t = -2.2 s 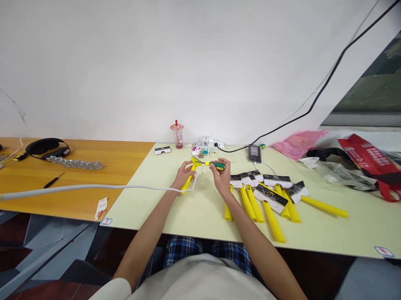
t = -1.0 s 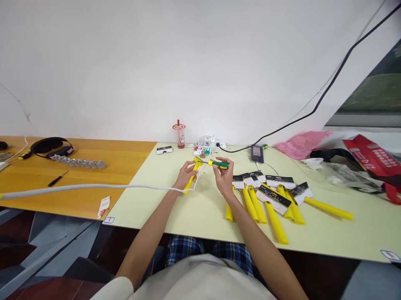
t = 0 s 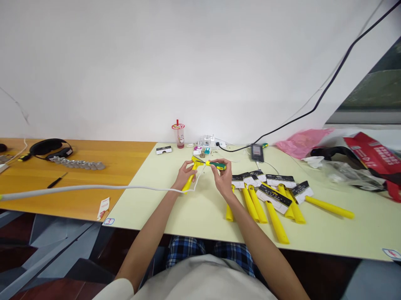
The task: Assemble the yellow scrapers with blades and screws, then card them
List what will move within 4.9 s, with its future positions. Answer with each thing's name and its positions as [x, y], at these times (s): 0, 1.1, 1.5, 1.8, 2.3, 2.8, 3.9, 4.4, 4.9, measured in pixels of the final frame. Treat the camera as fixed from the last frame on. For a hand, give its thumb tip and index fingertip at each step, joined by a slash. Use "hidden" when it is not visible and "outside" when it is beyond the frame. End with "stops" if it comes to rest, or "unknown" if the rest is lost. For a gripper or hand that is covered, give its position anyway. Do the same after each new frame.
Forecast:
yellow scraper with blade: [192, 175] [193, 176] [193, 176] [193, 176] [193, 176] [192, 177] [193, 175] [186, 170] [182, 168]
green and yellow screwdriver: [214, 165] [216, 165] [215, 164] [214, 164] [216, 163] [215, 163] [214, 158] [200, 146] [207, 155]
left hand: [199, 171]/[193, 164] [200, 172]/[194, 165] [200, 172]/[194, 165] [199, 171]/[194, 165] [200, 172]/[195, 165] [200, 172]/[194, 165] [200, 171]/[195, 164] [190, 164]/[184, 159] [184, 163]/[180, 154]
right hand: [213, 164]/[217, 161] [215, 163]/[220, 161] [214, 163]/[219, 161] [214, 164]/[218, 160] [215, 164]/[221, 160] [216, 163]/[220, 160] [211, 158]/[219, 155] [196, 145]/[201, 141] [203, 153]/[201, 148]

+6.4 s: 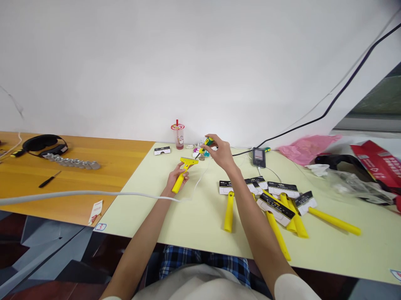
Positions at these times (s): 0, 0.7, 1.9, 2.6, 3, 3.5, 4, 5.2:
green and yellow screwdriver: [206, 145] [202, 149] [201, 152] stops
right hand: [201, 143]/[204, 138] [197, 146]/[199, 141] [195, 150]/[198, 147] [198, 153]/[196, 147] [198, 154]/[196, 148] [197, 153]/[196, 150] stops

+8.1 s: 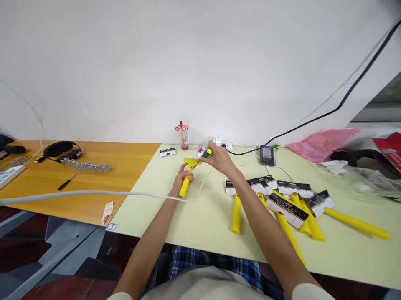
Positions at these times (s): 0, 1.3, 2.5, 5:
yellow scraper with blade: [188, 177] [192, 176] [178, 155] [160, 144]
green and yellow screwdriver: [206, 155] [212, 151] [271, 166] hidden
black and white packaging card: [168, 152] [168, 152] [168, 152] [184, 131]
left hand: [192, 173]/[188, 163] [197, 171]/[190, 164] [183, 158]/[171, 148] [177, 136]/[166, 146]
right hand: [196, 156]/[207, 152] [203, 144]/[214, 155] [270, 170]/[268, 163] unknown

